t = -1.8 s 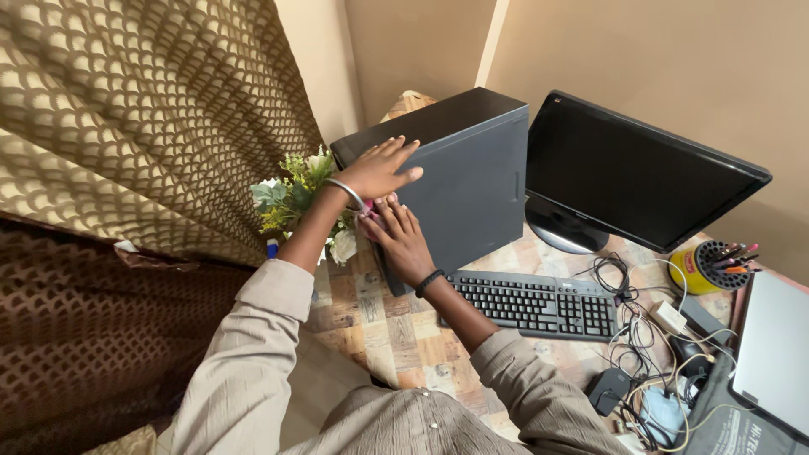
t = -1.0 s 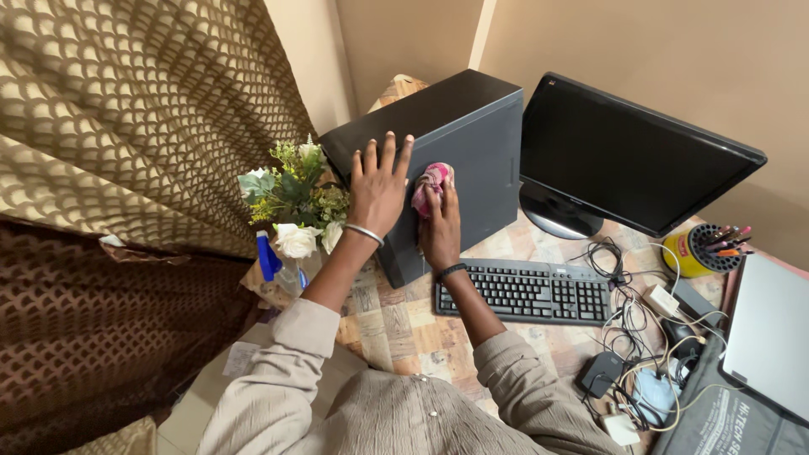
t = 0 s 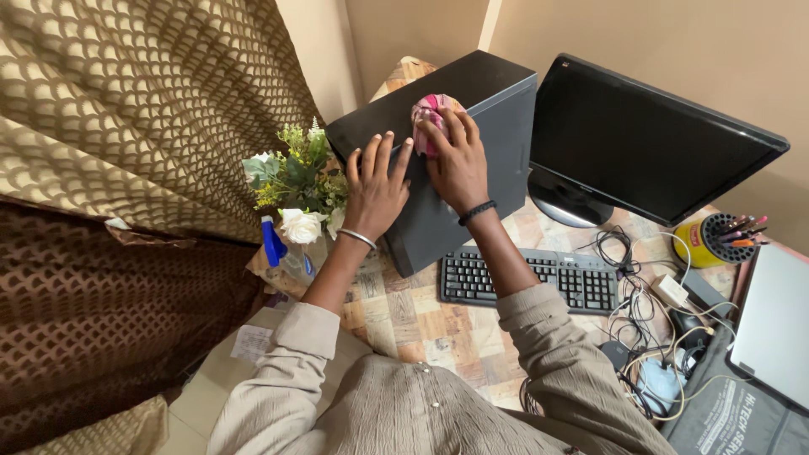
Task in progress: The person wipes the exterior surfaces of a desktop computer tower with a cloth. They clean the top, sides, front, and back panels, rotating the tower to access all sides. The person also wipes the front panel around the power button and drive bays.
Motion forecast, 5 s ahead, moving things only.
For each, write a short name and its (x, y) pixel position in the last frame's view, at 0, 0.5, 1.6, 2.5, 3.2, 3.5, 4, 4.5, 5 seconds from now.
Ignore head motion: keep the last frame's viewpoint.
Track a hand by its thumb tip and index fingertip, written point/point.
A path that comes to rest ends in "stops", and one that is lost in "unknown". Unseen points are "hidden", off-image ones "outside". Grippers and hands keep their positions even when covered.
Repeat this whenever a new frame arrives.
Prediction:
black desktop computer tower: (442, 154) (441, 155) (442, 154) (436, 149) (431, 149) (431, 149) (426, 146) (426, 143) (422, 148)
pink patterned cloth: (435, 121) (435, 120) (428, 177) (438, 204) (447, 167) (493, 147) (503, 123) (500, 132) (514, 157)
left hand: (407, 181)/(408, 138) (406, 230)/(368, 202) (409, 238)/(365, 212) (405, 232)/(372, 216) (403, 229)/(367, 212) (406, 229)/(363, 210) (404, 228)/(363, 210) (403, 231)/(360, 214) (402, 228)/(374, 221)
right hand: (433, 154)/(423, 119) (433, 153)/(423, 120) (431, 213)/(416, 183) (436, 233)/(429, 207) (445, 204)/(439, 172) (480, 177)/(489, 140) (495, 158)/(498, 119) (490, 167)/(495, 129) (497, 180)/(513, 147)

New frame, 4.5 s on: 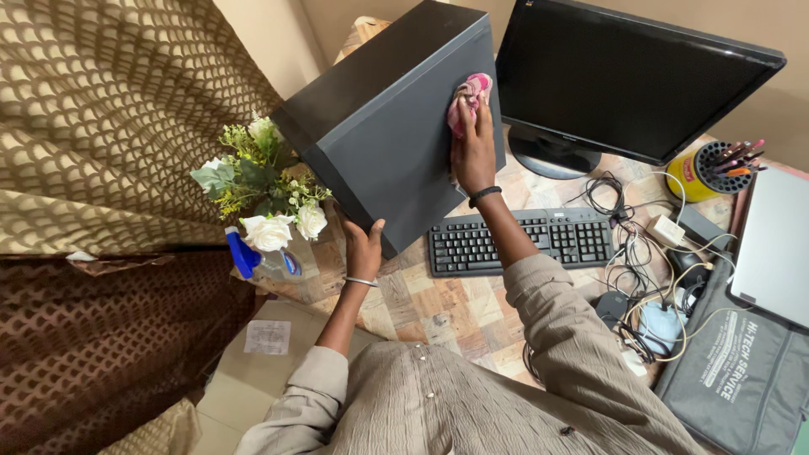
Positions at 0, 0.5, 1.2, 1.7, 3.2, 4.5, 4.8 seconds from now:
pink patterned cloth: (469, 101) (489, 125) (492, 117) (487, 128) (496, 148) (489, 162) (461, 179)
left hand: (383, 221)/(337, 208) (383, 216)/(354, 213) stops
right hand: (464, 141)/(463, 100) (475, 152)/(487, 114) (480, 144)/(493, 105) (475, 155)/(483, 120) (480, 166)/(498, 135) (474, 181)/(489, 151) (449, 207)/(457, 171)

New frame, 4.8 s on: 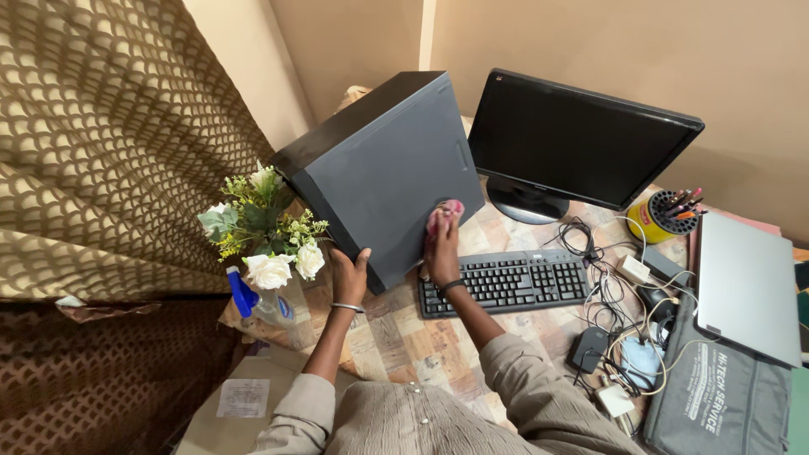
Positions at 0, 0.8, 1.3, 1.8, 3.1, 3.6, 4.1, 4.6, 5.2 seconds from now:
pink patterned cloth: (445, 216) (412, 226) (399, 231) (392, 210) (345, 205) (371, 209) (381, 253) (386, 244) (414, 227)
left hand: (370, 250)/(345, 248) (368, 247)/(342, 246) (369, 247)/(344, 246) (367, 247)/(340, 246) (364, 249)/(330, 234) (367, 247)/(334, 237) (363, 248)/(342, 240) stops
right hand: (435, 243)/(441, 209) (411, 255)/(406, 225) (402, 259)/(392, 229) (405, 243)/(383, 215) (361, 245)/(336, 224) (387, 241)/(362, 223) (394, 285)/(372, 267) (399, 276)/(380, 252) (418, 255)/(407, 225)

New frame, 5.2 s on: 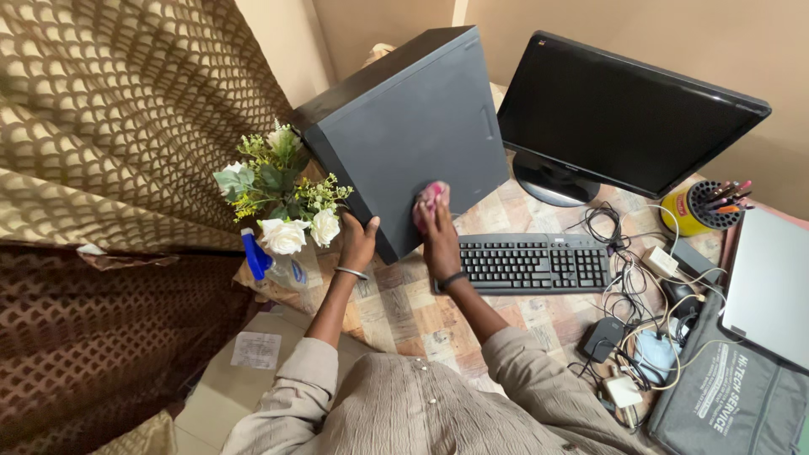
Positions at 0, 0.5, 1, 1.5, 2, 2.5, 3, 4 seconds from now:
pink patterned cloth: (431, 202) (469, 187) (486, 179) (475, 171) (494, 162) (437, 145) (422, 147) (403, 135)
right hand: (434, 232)/(425, 200) (456, 212)/(464, 181) (473, 204)/(485, 171) (464, 196)/(471, 166) (479, 183)/(491, 153) (432, 180)/(428, 146) (422, 186)/(412, 152) (406, 175)/(391, 141)

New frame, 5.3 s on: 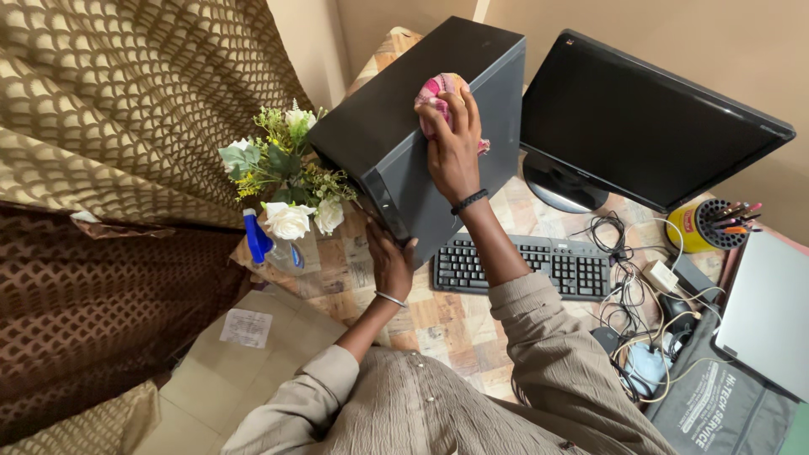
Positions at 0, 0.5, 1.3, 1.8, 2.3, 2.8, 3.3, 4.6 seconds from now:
black desktop computer tower: (427, 136) (434, 140) (434, 129) (435, 130) (425, 115) (430, 98) (440, 106) (443, 134)
pink patterned cloth: (442, 100) (459, 116) (471, 116) (472, 119) (466, 104) (478, 86) (498, 113) (497, 182)
left hand: (418, 240)/(368, 221) (409, 246)/(384, 229) (431, 219)/(430, 190) (430, 224)/(430, 193) (441, 216)/(442, 186) (463, 196)/(464, 164) (440, 177)/(465, 161) (422, 140)/(448, 122)
right hand: (440, 140)/(421, 111) (452, 149)/(437, 134) (468, 146)/(457, 138) (473, 151)/(460, 139) (475, 136)/(459, 126) (484, 120)/(471, 103) (496, 143)/(493, 114) (482, 219)/(490, 182)

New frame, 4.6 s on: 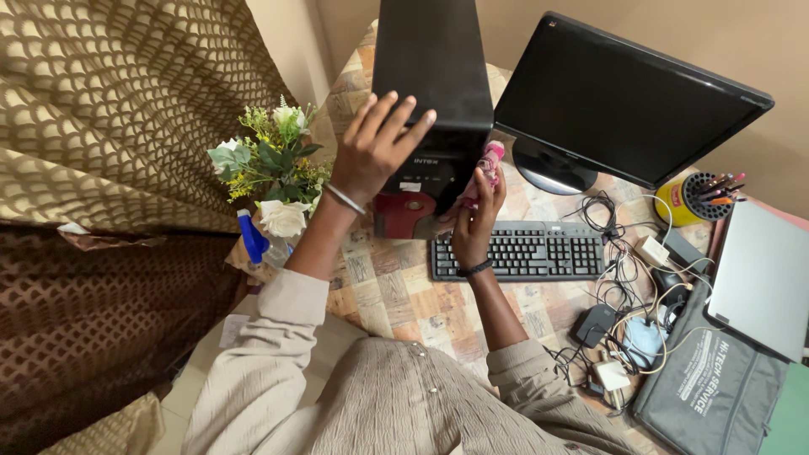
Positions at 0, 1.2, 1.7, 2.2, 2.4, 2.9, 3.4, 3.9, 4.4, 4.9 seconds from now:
black desktop computer tower: (427, 124) (438, 177) stops
pink patterned cloth: (484, 169) (503, 172) (477, 138) (485, 104) (453, 126) (455, 128) (473, 113) (505, 102) (462, 71) (451, 44)
left hand: (406, 131)/(431, 111) (413, 95)/(448, 76) (413, 88)/(435, 56) (416, 93)/(429, 55) (417, 96)/(427, 54) (409, 162)/(403, 121) (440, 221)/(419, 180) (438, 217)/(417, 174) (438, 220)/(418, 179) (439, 222)/(419, 183)
right hand: (471, 208)/(477, 170) (491, 221)/(487, 180) (460, 187)/(447, 154) (470, 155)/(457, 118) (447, 183)/(428, 147) (448, 182)/(429, 146) (463, 163)/(447, 123) (490, 148)/(487, 108) (469, 130)/(437, 89) (460, 111)/(424, 64)

